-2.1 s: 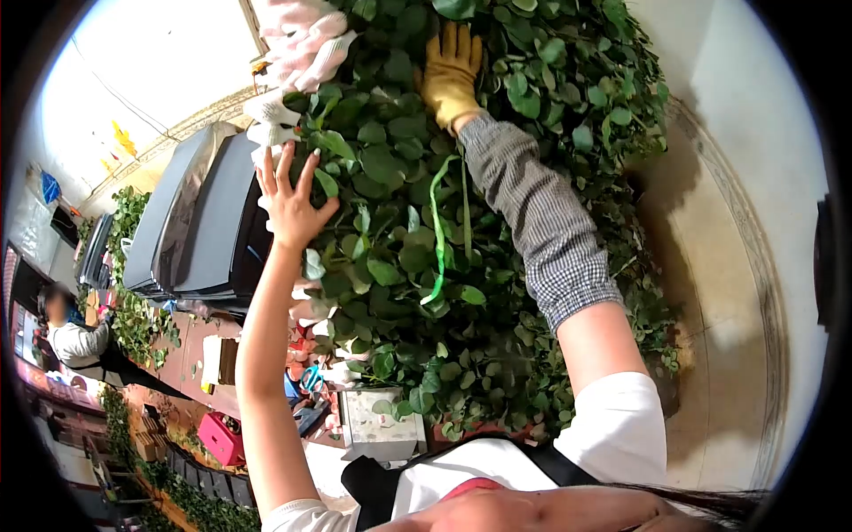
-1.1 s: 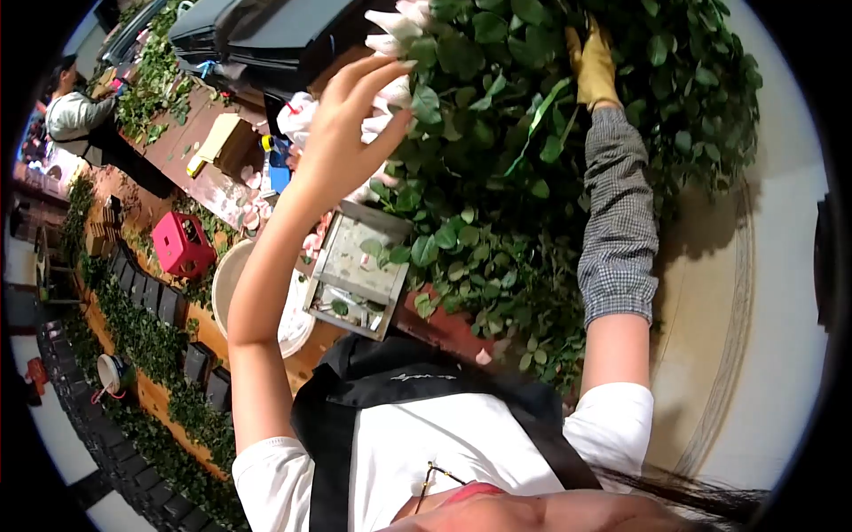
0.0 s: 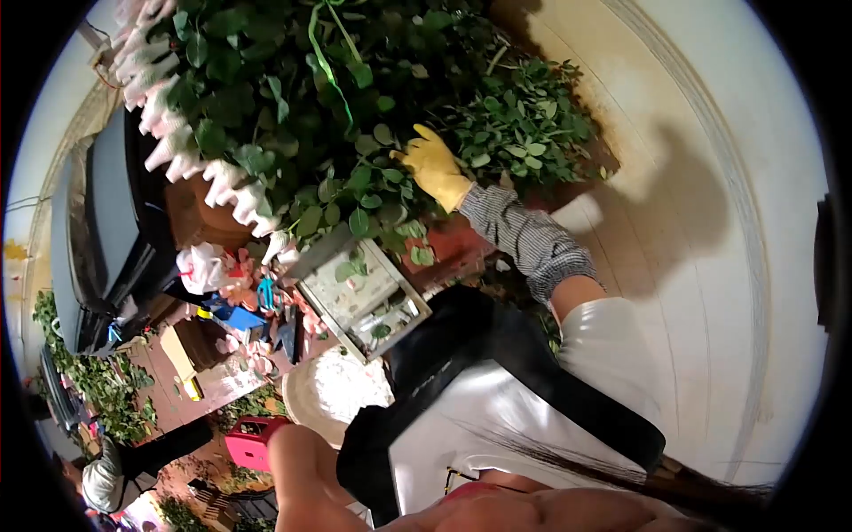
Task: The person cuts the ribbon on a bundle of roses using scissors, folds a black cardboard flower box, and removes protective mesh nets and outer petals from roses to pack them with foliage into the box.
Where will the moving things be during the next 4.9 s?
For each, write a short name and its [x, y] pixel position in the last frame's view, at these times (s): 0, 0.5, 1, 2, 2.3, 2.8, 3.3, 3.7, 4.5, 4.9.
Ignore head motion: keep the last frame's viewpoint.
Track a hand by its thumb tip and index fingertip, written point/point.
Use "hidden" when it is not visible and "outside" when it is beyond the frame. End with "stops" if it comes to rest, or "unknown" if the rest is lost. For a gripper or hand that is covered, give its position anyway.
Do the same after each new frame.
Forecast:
left hand: [307, 499]/[295, 488] [332, 270]/[323, 250] [406, 277]/[390, 288] [409, 304]/[392, 310] [408, 303]/[394, 310] [408, 302]/[394, 310] [408, 305]/[396, 308] [303, 336]/[296, 330] [271, 282]/[259, 286] [299, 307]/[276, 289]
right hand: [409, 160]/[390, 149] [417, 164]/[399, 152] [447, 170]/[429, 155] [435, 195]/[419, 153] [433, 160]/[420, 136] [421, 132]/[417, 129] [442, 152]/[424, 141] [414, 171]/[396, 145] [360, 295]/[342, 273] [340, 307]/[316, 265]

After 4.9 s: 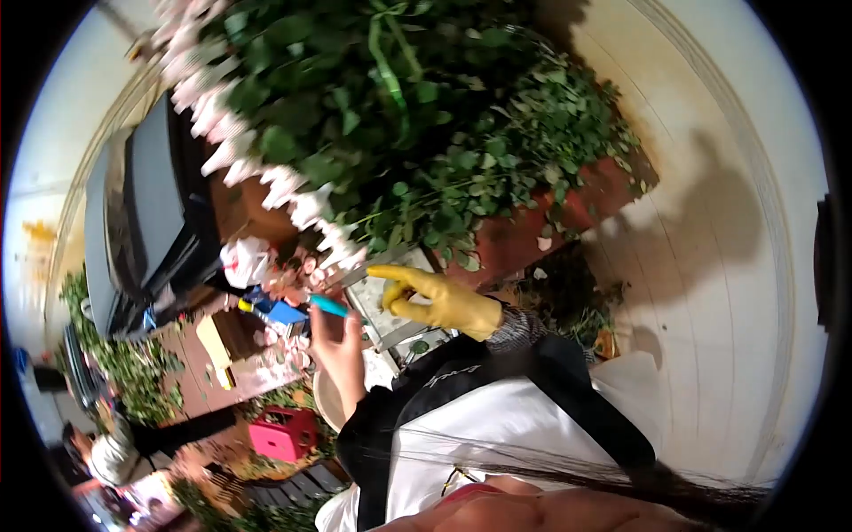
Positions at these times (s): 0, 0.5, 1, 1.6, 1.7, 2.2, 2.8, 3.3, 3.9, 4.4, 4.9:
teal-handled scissors: [328, 306] [457, 183] [428, 152] [436, 77] [449, 81] outside outside [345, 284] [321, 291] [318, 284] [318, 284]
black corrugated wrapping sheet: [98, 233] [98, 233] [98, 233] [98, 233] [98, 233] [98, 233] [98, 233] [98, 233] [98, 233] [100, 281] [89, 286]
left hand: [353, 311]/[329, 292] [446, 252]/[420, 222] [428, 268]/[410, 245] [399, 283]/[389, 266] [394, 285]/[385, 269] [361, 299]/[355, 287] [381, 298]/[377, 287] [350, 297]/[312, 274] [320, 292]/[306, 291] [112, 306]/[101, 287] [73, 330]/[67, 310]
right hand: [396, 313]/[374, 273] [481, 172]/[432, 174] [443, 141]/[423, 148] [463, 63]/[406, 69] [476, 65]/[421, 70] outside outside [343, 303]/[305, 260] [393, 312]/[379, 287] [387, 310]/[374, 286] [378, 302]/[362, 281]

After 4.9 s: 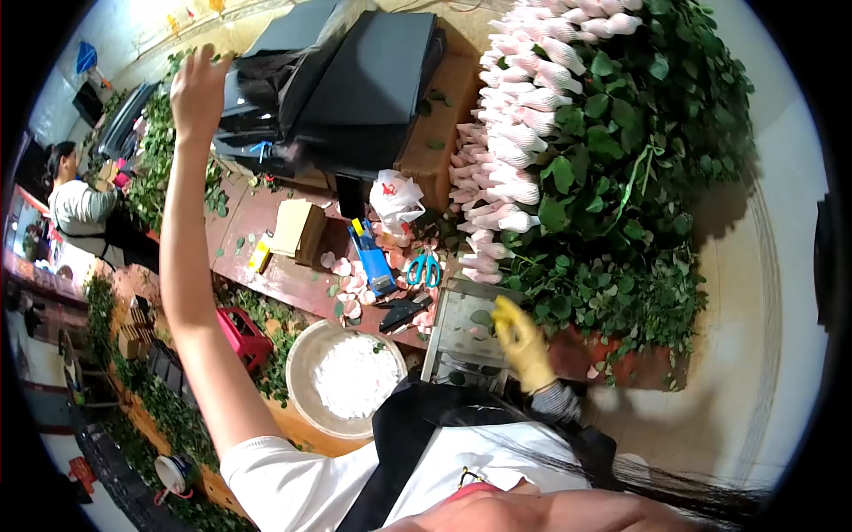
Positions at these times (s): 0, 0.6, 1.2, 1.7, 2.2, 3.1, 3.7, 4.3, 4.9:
black corrugated wrapping sheet: [273, 64] [452, 129] [494, 311] [515, 352] [487, 319] [478, 322] [502, 313] [493, 322] [488, 336]
left hand: [213, 72]/[231, 51] [287, 130]/[338, 115] [511, 273]/[578, 220] [441, 300]/[437, 279] [431, 316]/[432, 309] [468, 340]/[477, 327] [473, 335]/[488, 311] [476, 348]/[490, 316] [465, 338]/[476, 319]
right hand: [500, 323]/[503, 300] [614, 194]/[602, 162] [597, 256]/[577, 222] [533, 333]/[537, 323] [524, 317]/[521, 304] [469, 321]/[476, 317] [479, 326]/[467, 292] [483, 381]/[476, 351] [480, 340]/[474, 303]

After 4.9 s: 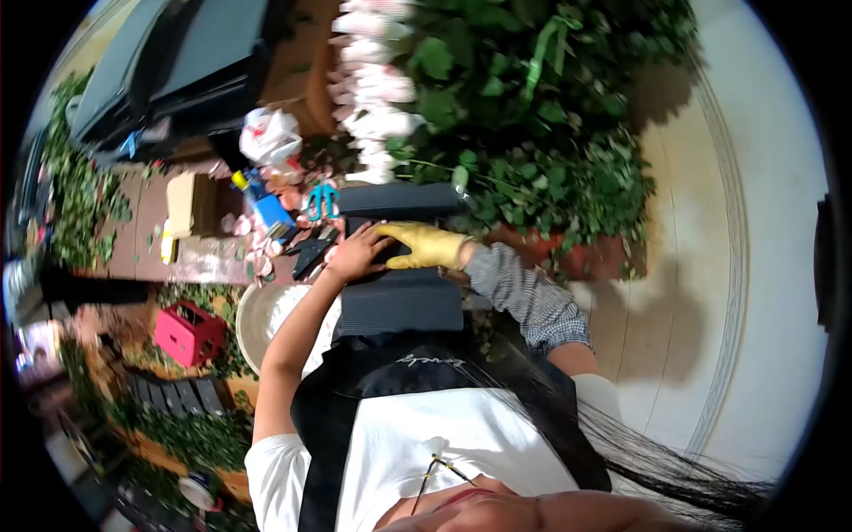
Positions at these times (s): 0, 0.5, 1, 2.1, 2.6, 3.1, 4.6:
black corrugated wrapping sheet: [401, 259] [401, 257] [403, 261] [395, 252] [397, 238] [400, 227] hidden
small brown cardboard card: hidden [186, 197] [256, 257] [374, 238] [376, 241] [383, 241] [383, 241]
left hand: [384, 264]/[390, 240] [190, 198]/[176, 194] [258, 251]/[259, 238] [385, 259]/[376, 250] [397, 271]/[387, 255] [396, 291]/[400, 283] [338, 250]/[334, 253]
right hand: [391, 267]/[375, 226] [407, 273]/[390, 226] [407, 270]/[391, 224] [401, 260]/[387, 245] [427, 291]/[426, 284] [475, 314]/[492, 277] [472, 372]/[478, 366]

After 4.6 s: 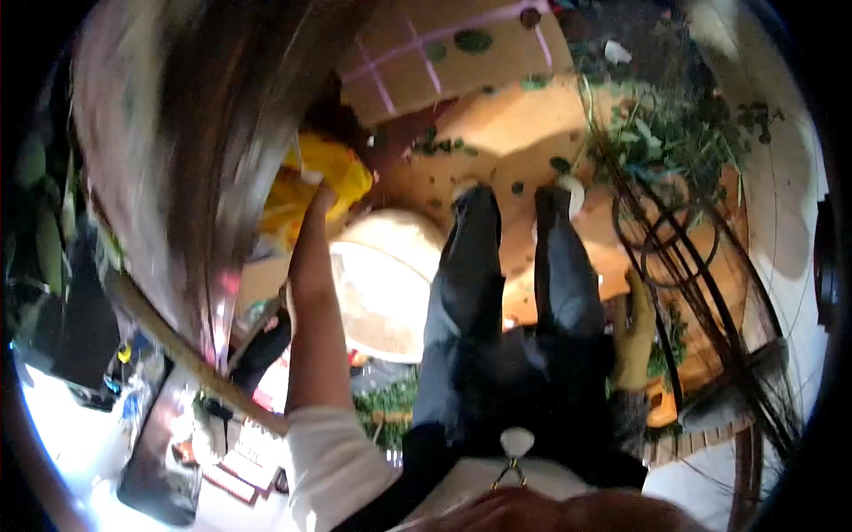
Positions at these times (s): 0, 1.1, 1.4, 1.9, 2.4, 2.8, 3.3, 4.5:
white tissue: [311, 176] [309, 163] [312, 173] [309, 223] [324, 430] hidden hidden [767, 403]
left hand: [328, 186]/[329, 192] [297, 159]/[299, 161] [280, 182]/[284, 179] [257, 258]/[261, 248] [293, 240]/[296, 230] unknown
right hand: [622, 298]/[633, 272] [646, 307]/[656, 283] [646, 313]/[651, 289] [648, 353]/[659, 327] [646, 373]/[653, 350] [663, 424]/[679, 401] [704, 441]/[725, 415] [766, 388]/[776, 344]

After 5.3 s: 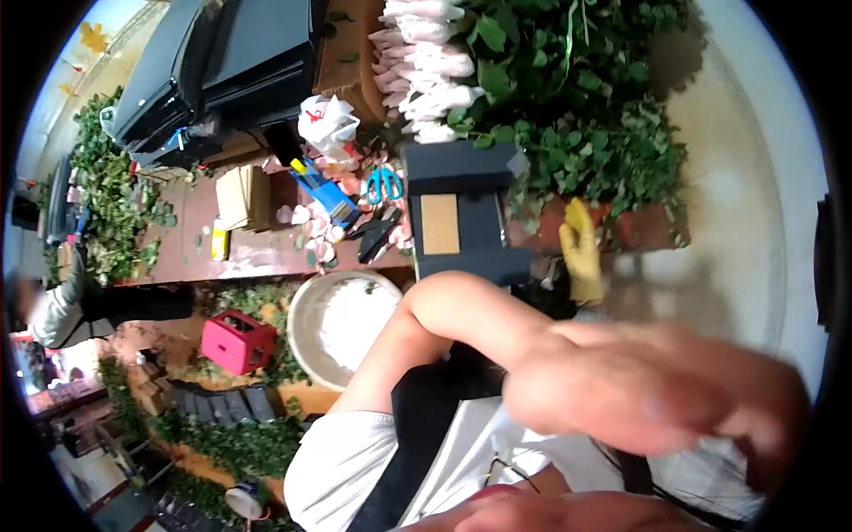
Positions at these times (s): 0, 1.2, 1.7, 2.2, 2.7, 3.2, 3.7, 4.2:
leafy rose stem with mesh-covered bud: hidden [552, 122] [532, 179] [513, 221] [511, 225] [508, 230] [517, 235] [531, 240]
leafy rose stem with mesh-covered bud: hidden hidden hidden hidden hidden hidden [548, 155] [599, 123]
left hand: [729, 472]/[733, 506] [446, 226]/[449, 226] [438, 230]/[439, 222] [450, 215]/[452, 228] [444, 225]/[442, 227] [444, 221]/[447, 219] [451, 238]/[452, 217] [446, 241]/[455, 222]
right hand: [563, 226]/[575, 203] [608, 130]/[616, 112] [595, 162]/[587, 149] [553, 224]/[543, 210] [555, 224]/[551, 204] [550, 240]/[542, 233] [582, 133]/[578, 121] [658, 136]/[653, 117]

